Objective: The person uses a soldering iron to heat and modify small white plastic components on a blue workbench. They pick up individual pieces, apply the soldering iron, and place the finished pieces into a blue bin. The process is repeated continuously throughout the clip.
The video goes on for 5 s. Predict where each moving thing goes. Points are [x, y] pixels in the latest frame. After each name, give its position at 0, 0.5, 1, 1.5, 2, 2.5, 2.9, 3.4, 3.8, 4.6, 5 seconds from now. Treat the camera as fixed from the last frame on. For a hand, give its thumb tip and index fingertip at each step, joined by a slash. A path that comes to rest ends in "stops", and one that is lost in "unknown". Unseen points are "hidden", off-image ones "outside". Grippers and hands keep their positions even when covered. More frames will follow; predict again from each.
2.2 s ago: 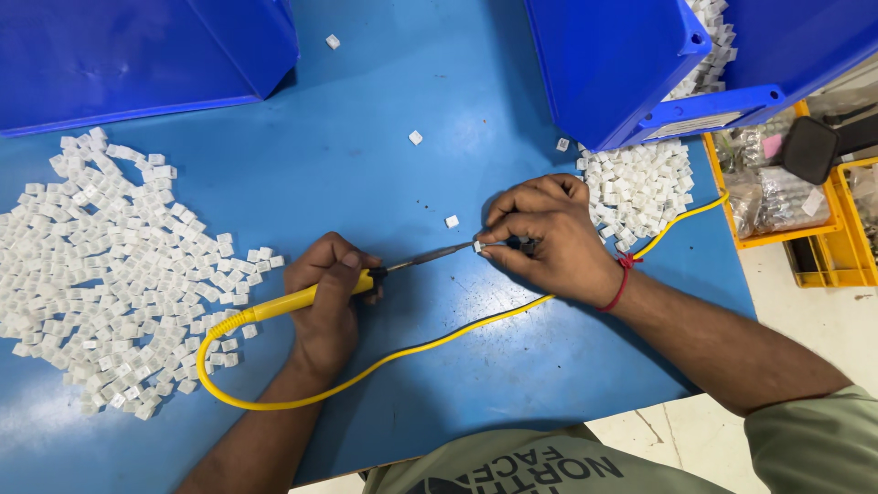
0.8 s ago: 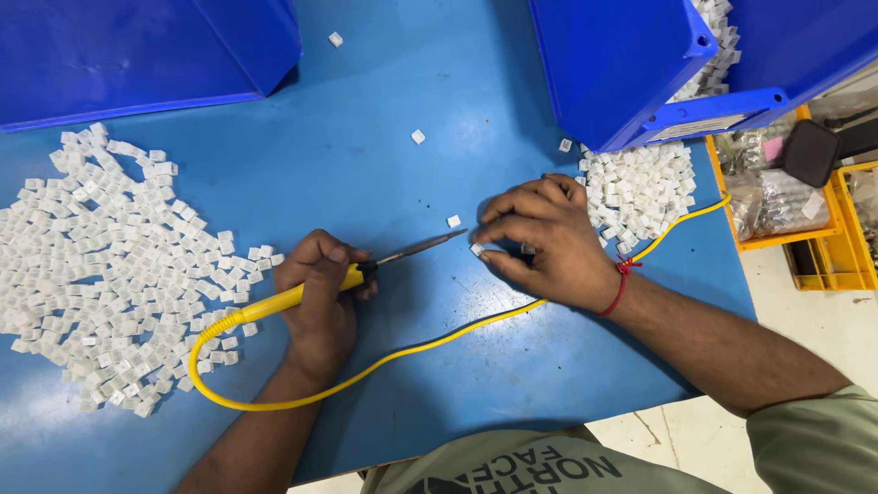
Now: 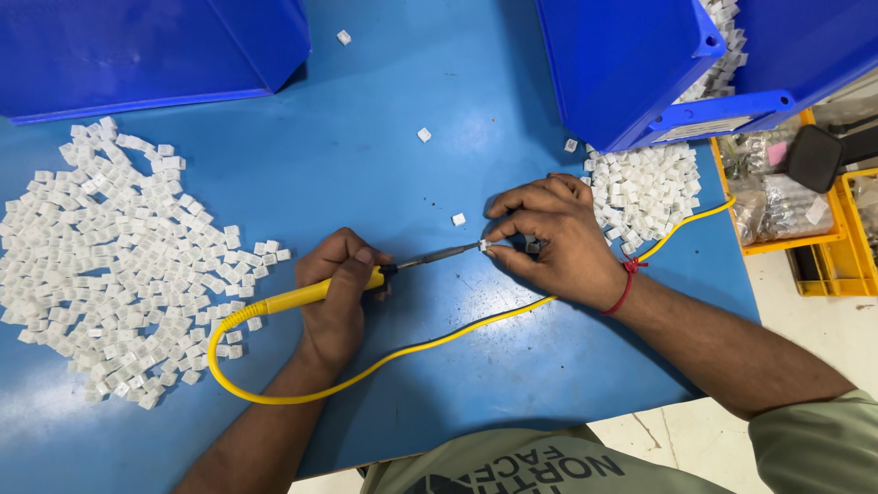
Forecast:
yellow soldering iron: [365, 279] [364, 279] [343, 270] [346, 270] [365, 275] [369, 276] [356, 269] [350, 269] [362, 275] [366, 276] [339, 262]
small white plastic piece: [483, 244] [483, 243] [457, 228] stops
small white plastic piece: hidden hidden hidden [487, 236] [488, 239] [487, 240] [486, 238] [482, 244] [484, 244] [484, 243] [471, 216]
left hand: [363, 255]/[376, 272] [361, 254]/[374, 271] [327, 244]/[343, 252] [334, 243]/[352, 256] [361, 250]/[377, 267] [370, 250]/[383, 268] [346, 244]/[360, 256] [341, 242]/[359, 255] [358, 251]/[370, 266] [363, 252]/[376, 269] [326, 239]/[342, 245]
right hand: [490, 256]/[496, 249] [491, 256]/[497, 248] [489, 266]/[489, 222] [495, 250]/[493, 245] [495, 251]/[500, 227] [494, 249]/[499, 230] [490, 250]/[499, 224] [483, 264]/[501, 246] [493, 254]/[495, 245] [492, 252]/[494, 245] [490, 268]/[486, 220]

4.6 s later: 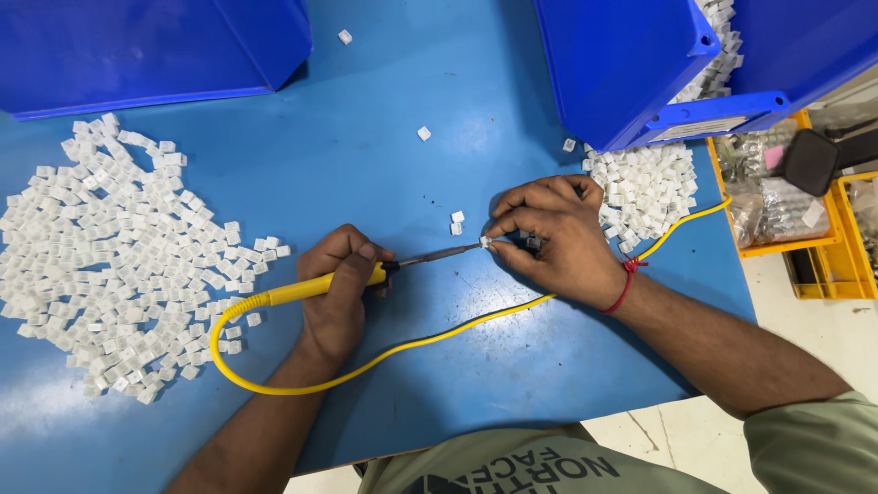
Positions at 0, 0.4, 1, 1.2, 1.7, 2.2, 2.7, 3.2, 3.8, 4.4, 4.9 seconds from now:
yellow soldering iron: [366, 274] [339, 261] [346, 262] [346, 261] [356, 269] [357, 272] [339, 261] [347, 266] [361, 277] [355, 273] [332, 264]
small white plastic piece: [484, 242] [470, 215] [474, 208] stops
small white plastic piece: hidden hidden [488, 237] [480, 241] [481, 240] [480, 241] [480, 242] [481, 241] [482, 244] [481, 245] [455, 233]
left hand: [363, 250]/[376, 267] [326, 237]/[342, 243] [334, 238]/[351, 246] [336, 234]/[359, 248] [347, 245]/[366, 259] [353, 246]/[369, 262] [325, 238]/[342, 246] [338, 238]/[354, 253] [358, 251]/[372, 265] [345, 249]/[356, 258] [314, 239]/[329, 249]
right hand: [492, 250]/[494, 244] [490, 267]/[487, 219] [500, 250]/[500, 239] [491, 253]/[488, 240] [489, 250]/[490, 241] [489, 253]/[488, 242] [491, 256]/[486, 238] [491, 253]/[491, 245] [489, 254]/[493, 247] [488, 256]/[493, 249] [511, 253]/[509, 210]

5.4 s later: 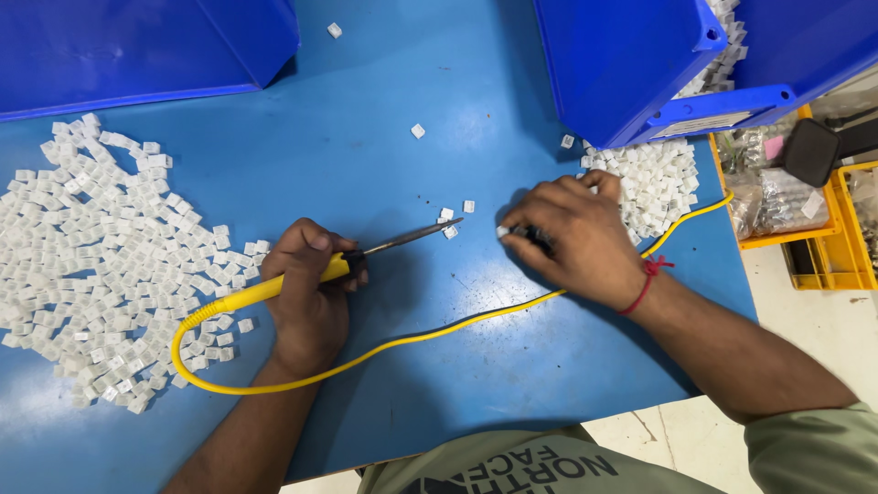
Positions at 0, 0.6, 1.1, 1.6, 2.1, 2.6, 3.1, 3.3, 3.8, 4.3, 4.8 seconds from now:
yellow soldering iron: [331, 268] [356, 278] [362, 280] [341, 270] [345, 270] [355, 278] [358, 281] [358, 278] [336, 270] [336, 270] [360, 276]
small white plastic piece: [502, 231] [481, 245] [482, 243] [480, 244] [476, 247] [478, 247] [478, 247] [478, 246] [455, 227] stops
small white plastic piece: hidden hidden hidden [502, 242] [502, 242] [502, 242] [502, 242] [502, 242] [502, 242] [479, 245] [483, 242]
left hand: [314, 240]/[330, 249] [351, 253]/[364, 268] [360, 255]/[371, 274] [327, 244]/[342, 253] [335, 245]/[349, 256] [350, 253]/[366, 269] [354, 255]/[365, 273] [353, 252]/[368, 272] [323, 244]/[338, 253] [324, 242]/[343, 255] [357, 250]/[368, 269]
right hand: [506, 241]/[509, 232] [490, 253]/[492, 244] [491, 254]/[494, 245] [484, 261]/[494, 243] [484, 261]/[483, 241] [489, 256]/[493, 252] [485, 258]/[494, 252] [486, 258]/[492, 250] [503, 256]/[499, 223] [484, 259]/[486, 238] [491, 251]/[494, 245]

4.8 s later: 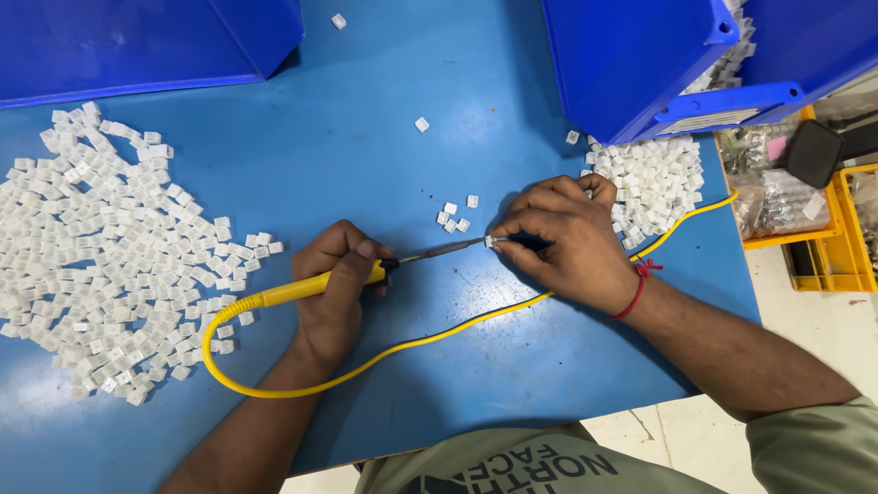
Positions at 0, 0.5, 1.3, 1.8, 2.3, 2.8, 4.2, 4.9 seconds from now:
yellow soldering iron: [366, 273] [368, 274] [350, 266] [362, 271] [368, 272] [355, 267] [340, 261] [371, 273]
small white plastic piece: [490, 240] [489, 239] [487, 241] [489, 241] [490, 240] [488, 241] [471, 215] [471, 215]
left hand: [363, 248]/[374, 266] [364, 247]/[376, 268] [340, 239]/[356, 253] [360, 244]/[374, 263] [367, 245]/[379, 266] [346, 243]/[357, 253] [325, 232]/[340, 241] [371, 243]/[380, 266]

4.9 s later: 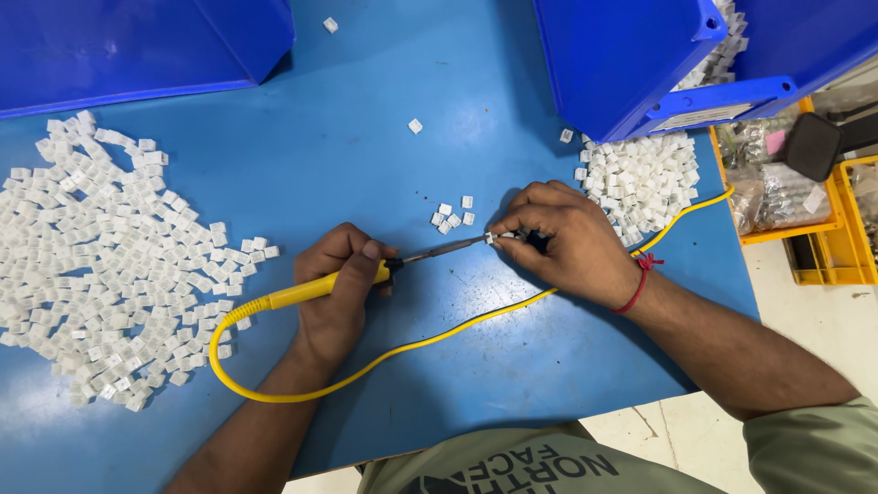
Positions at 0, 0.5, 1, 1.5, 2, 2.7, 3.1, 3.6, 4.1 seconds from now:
yellow soldering iron: [370, 274] [371, 275] [372, 279] [372, 279] [360, 273] [366, 275] [372, 275] [357, 271] [353, 268]
small white plastic piece: [490, 237] [489, 237] [492, 234] [491, 235] [492, 236] [490, 235] [490, 236] [490, 235] [471, 222]
left hand: [370, 245]/[380, 267] [372, 246]/[379, 269] [365, 249]/[380, 270] [368, 249]/[383, 269] [350, 242]/[365, 263] [359, 246]/[374, 269] [366, 246]/[381, 267] [342, 245]/[355, 253] [337, 240]/[352, 251]
right hand: [499, 246]/[496, 236] [500, 244]/[497, 237] [501, 243]/[498, 233] [500, 242]/[497, 232] [499, 247]/[496, 229] [500, 244]/[499, 232] [498, 243]/[500, 234] [493, 253]/[508, 228] [512, 250]/[518, 234]

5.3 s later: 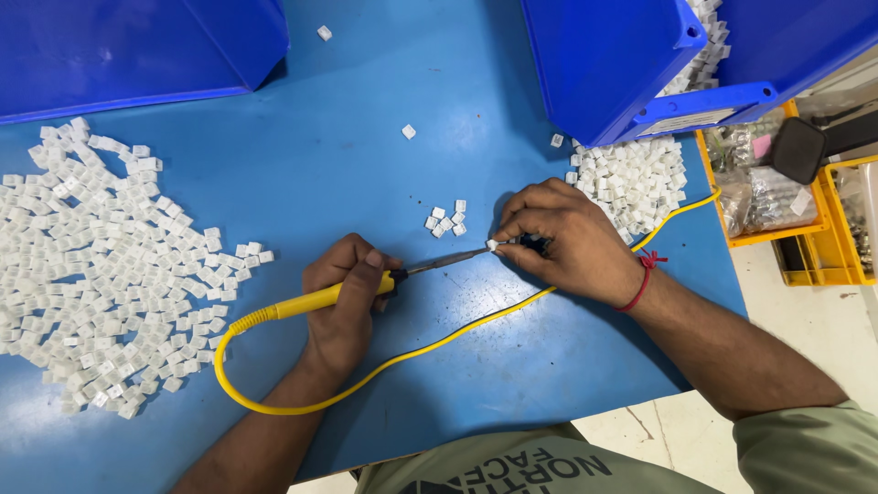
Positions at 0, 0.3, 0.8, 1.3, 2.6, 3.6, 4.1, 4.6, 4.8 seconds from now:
yellow soldering iron: [375, 284] [356, 275] [357, 274] [366, 280] [350, 274] [369, 282] [346, 273] [359, 283] [362, 282]
small white plastic piece: [491, 244] [489, 243] [487, 243] [487, 242] [476, 210] stops
left hand: [372, 258]/[387, 278] [344, 247]/[360, 263] [345, 247]/[361, 261] [361, 252]/[376, 272] [336, 248]/[346, 255] [365, 254]/[381, 276] [330, 245]/[345, 256] [353, 252]/[368, 272] [354, 254]/[372, 273]

